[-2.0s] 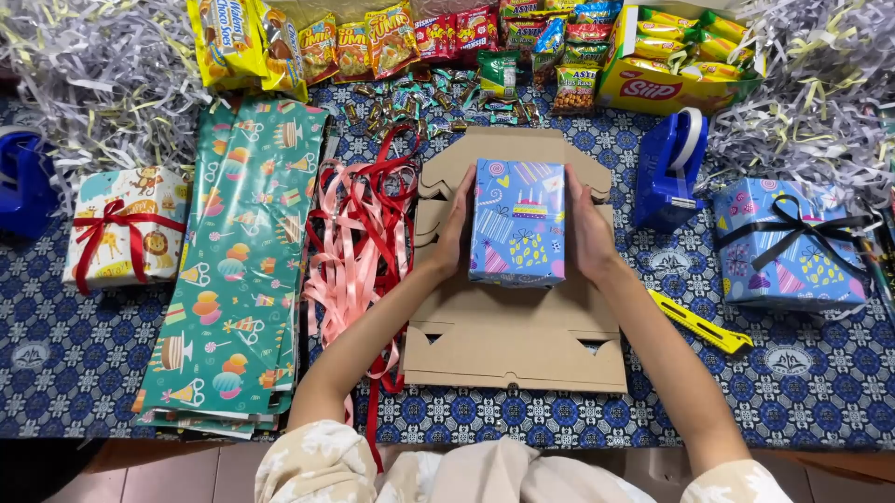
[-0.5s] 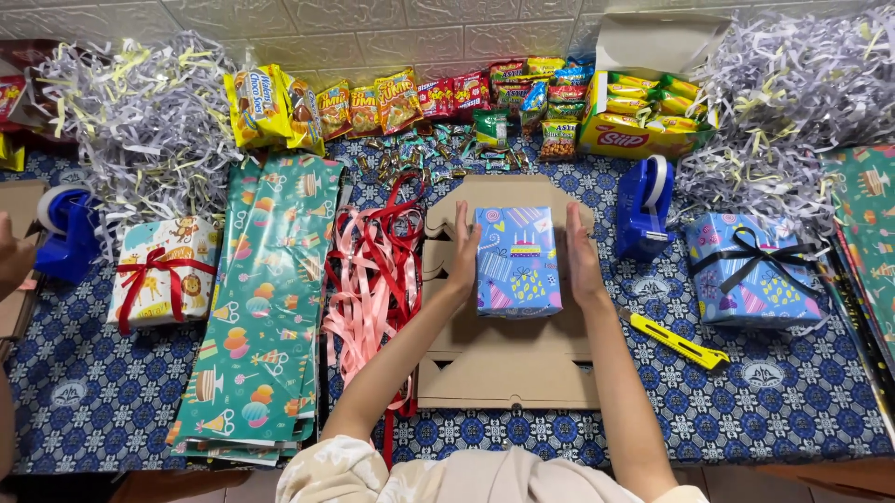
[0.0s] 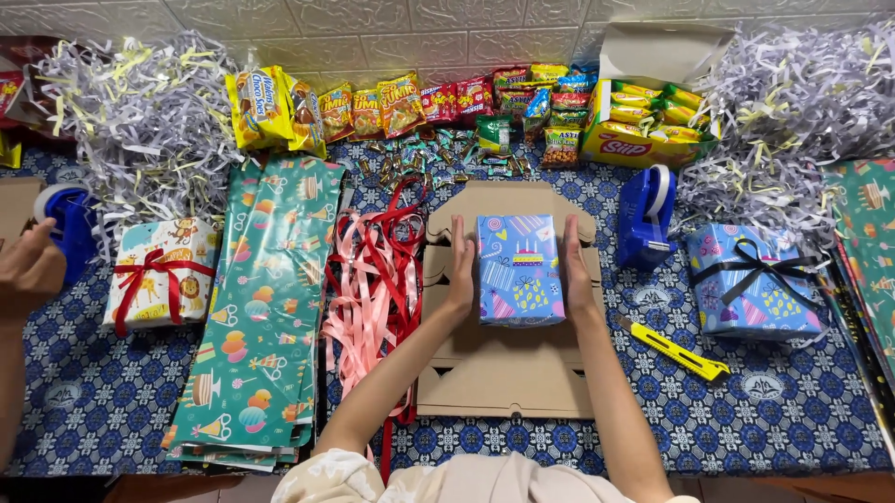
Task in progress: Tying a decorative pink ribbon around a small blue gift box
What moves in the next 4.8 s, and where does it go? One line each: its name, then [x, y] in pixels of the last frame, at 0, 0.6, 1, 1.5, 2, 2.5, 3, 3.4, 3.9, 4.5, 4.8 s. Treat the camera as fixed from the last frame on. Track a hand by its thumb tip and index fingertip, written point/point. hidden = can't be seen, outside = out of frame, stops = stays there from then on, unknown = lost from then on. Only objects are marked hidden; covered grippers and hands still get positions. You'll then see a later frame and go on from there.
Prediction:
small blue birthday-print gift box: [520, 268] [521, 267] [521, 268] [523, 257] [521, 223] [538, 191] stops
left hand: [471, 240]/[458, 215] [498, 268]/[474, 233] [499, 282]/[485, 237] [474, 271]/[471, 237] [483, 269]/[461, 234] [493, 278]/[491, 242] [482, 270]/[493, 258] [416, 268]/[410, 258] [393, 254]/[391, 251] [380, 250]/[375, 231] [355, 237]/[329, 211]
right hand: [578, 239]/[575, 214] [549, 267]/[558, 235] [542, 281]/[559, 248] [551, 272]/[565, 242] [533, 239]/[568, 216] [565, 201]/[587, 178] [541, 235]/[571, 201] stops

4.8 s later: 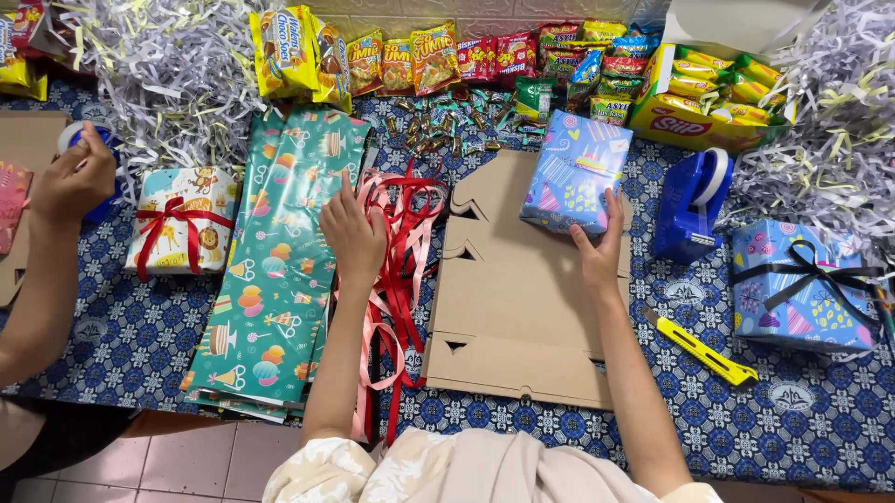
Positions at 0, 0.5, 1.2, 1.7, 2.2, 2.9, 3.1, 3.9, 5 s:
pink satin ribbon: hidden hidden [412, 251] [420, 241] [475, 239] [492, 269] [495, 271] [519, 292] [547, 295]
left hand: [373, 207]/[347, 177] [356, 203]/[360, 190] [417, 270]/[412, 274] [440, 239]/[452, 225] [483, 246]/[483, 190] [329, 197]/[307, 157] [269, 191]/[241, 162] [342, 260]/[344, 250] [528, 338]/[533, 306]
right hand: [572, 223]/[609, 189] [572, 222]/[607, 188] [572, 224]/[608, 188] [584, 247]/[595, 225] [468, 262]/[448, 248] [615, 325]/[613, 336] [692, 337]/[685, 352] [693, 312]/[684, 328] [601, 306]/[595, 296]

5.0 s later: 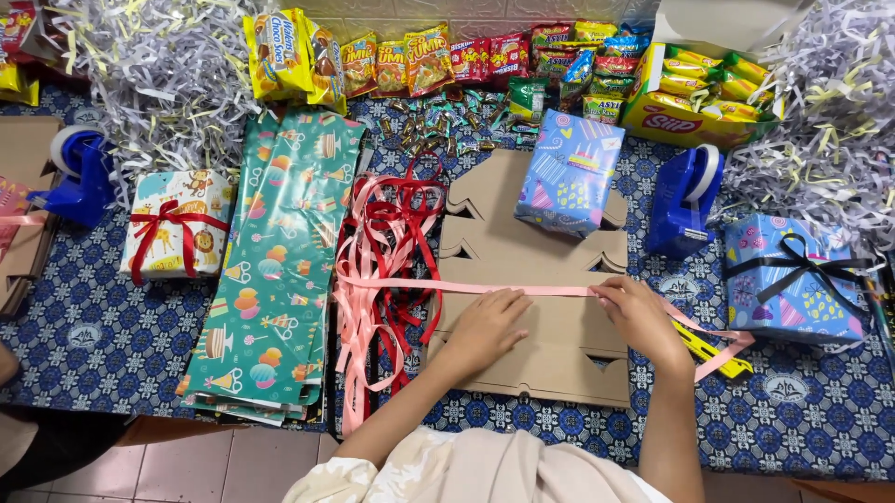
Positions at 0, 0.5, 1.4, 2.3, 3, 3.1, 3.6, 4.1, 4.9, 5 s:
small blue birthday-print gift box: [569, 172] [569, 172] [570, 178] [542, 279] [539, 282] stops
left hand: [528, 334]/[531, 302] [525, 330]/[524, 294] [506, 314]/[490, 269] [492, 303]/[474, 262] [492, 303]/[490, 270] [488, 301]/[487, 267] [486, 301]/[484, 268] [465, 282]/[462, 264] [438, 277]/[431, 277] [420, 279]/[405, 291]
right hand: [599, 301]/[593, 291] [586, 281]/[606, 244] [599, 220]/[615, 200] [575, 324]/[588, 295] [563, 324]/[587, 295] [562, 328]/[579, 303] [600, 316]/[603, 289] [584, 292]/[585, 285] [600, 299]/[603, 304] [608, 301]/[610, 307]

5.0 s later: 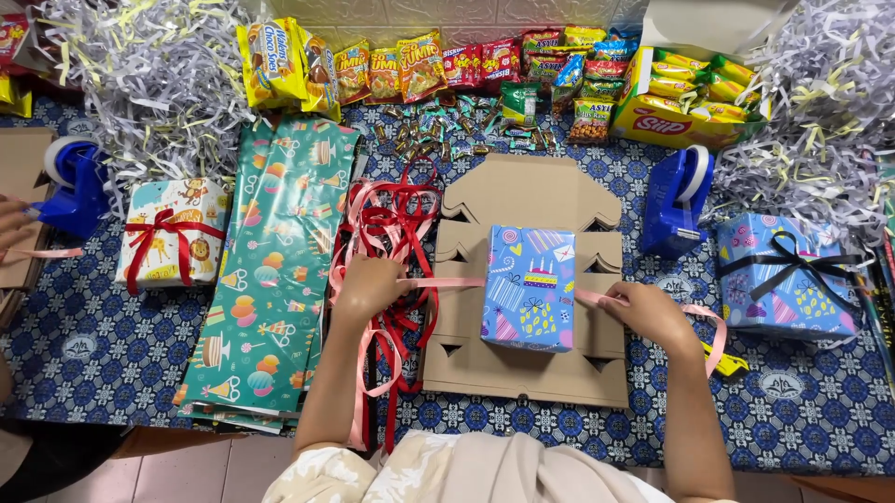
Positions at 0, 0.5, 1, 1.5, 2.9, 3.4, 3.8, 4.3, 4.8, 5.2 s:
pink satin ribbon: [529, 289] [508, 288] [508, 285] [490, 287] [483, 290] [483, 291] [470, 286] [537, 263] [590, 289] [611, 254]
left hand: [416, 283]/[401, 296] [364, 299]/[353, 310] [388, 276]/[385, 284] [320, 270]/[324, 283] [312, 262]/[323, 269] [310, 274]/[318, 283] [331, 233]/[397, 264] [526, 262]/[538, 256] [578, 289]/[589, 295] [590, 260]/[609, 249]
right hand: [603, 302]/[605, 307] [630, 305]/[631, 310] [631, 313]/[637, 325] [652, 318]/[648, 321] [626, 338]/[620, 334] [644, 333]/[658, 337] [628, 305]/[605, 293] [601, 274]/[605, 265] [588, 282]/[614, 259] [628, 235]/[624, 237]

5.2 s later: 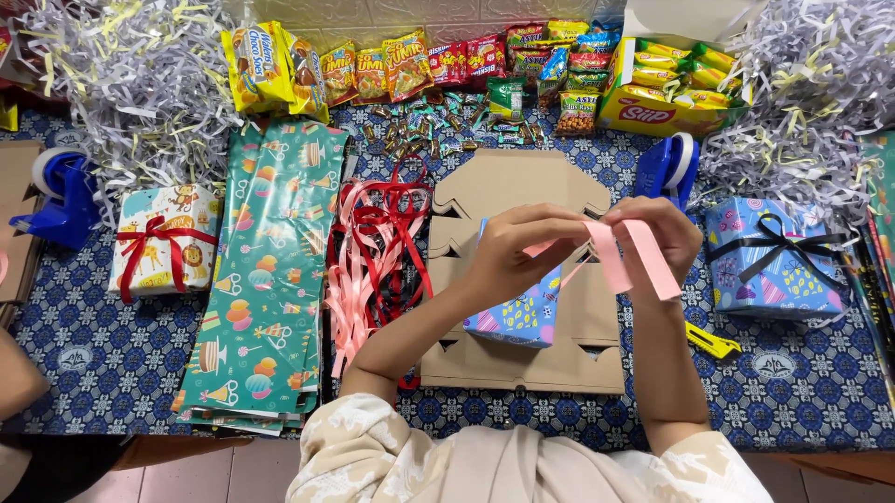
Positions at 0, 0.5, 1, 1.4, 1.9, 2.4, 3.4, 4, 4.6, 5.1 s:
pink satin ribbon: [598, 236] [600, 216] [586, 206] [588, 197] [588, 197] [593, 198] [570, 204] [567, 212] [549, 215] [549, 225]
left hand: [578, 244]/[596, 231] [582, 227]/[569, 154] [573, 224]/[578, 190] [575, 206]/[579, 191] [581, 211]/[570, 175] [584, 210]/[570, 183] [513, 173]/[535, 144] [559, 232]/[567, 217] [549, 226]/[543, 190] [553, 233]/[540, 195]
right hand: [615, 219]/[611, 221] [621, 205]/[603, 211] [596, 208]/[586, 207] [580, 211]/[575, 212] [595, 198]/[593, 204] [592, 189]/[582, 194] [558, 208]/[553, 209] [562, 206]/[557, 209] [565, 184]/[557, 193] [563, 217]/[570, 202]

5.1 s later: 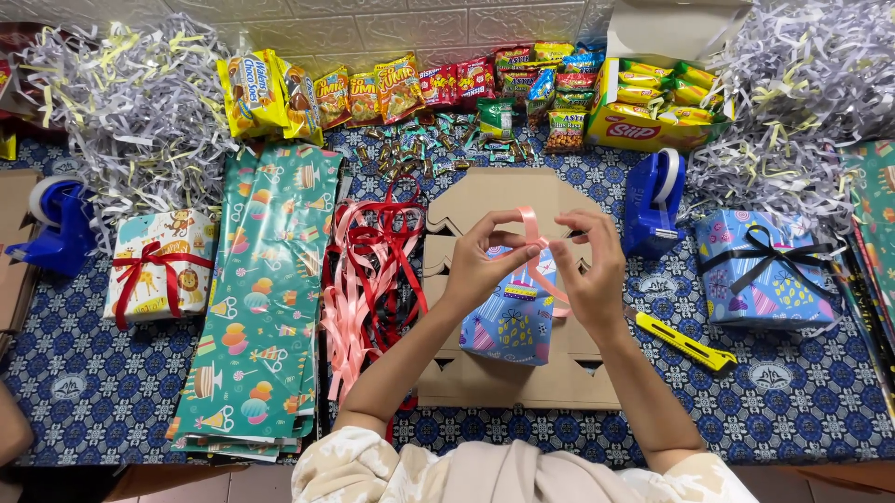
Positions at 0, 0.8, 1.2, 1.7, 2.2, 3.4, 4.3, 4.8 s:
small blue birthday-print gift box: [509, 305] [509, 305] [509, 305] [509, 305] [509, 305] [518, 296] [518, 292] [525, 290]
pink satin ribbon: [538, 246] [529, 256] [527, 258] [528, 251] [512, 298] [518, 292] [518, 291] [527, 289]
left hand: [543, 253]/[529, 216] [540, 250]/[530, 222] [539, 250]/[530, 226] [482, 231]/[487, 232] [450, 273]/[450, 277] [486, 279]/[469, 294] [472, 287]/[458, 295] [507, 282]/[482, 285]
right hand: [552, 238]/[558, 222] [528, 272]/[551, 240] [507, 288]/[520, 268] [578, 268]/[581, 265] [584, 283]/[584, 282] [555, 297]/[572, 311] [554, 291]/[579, 307] [551, 296]/[573, 314]

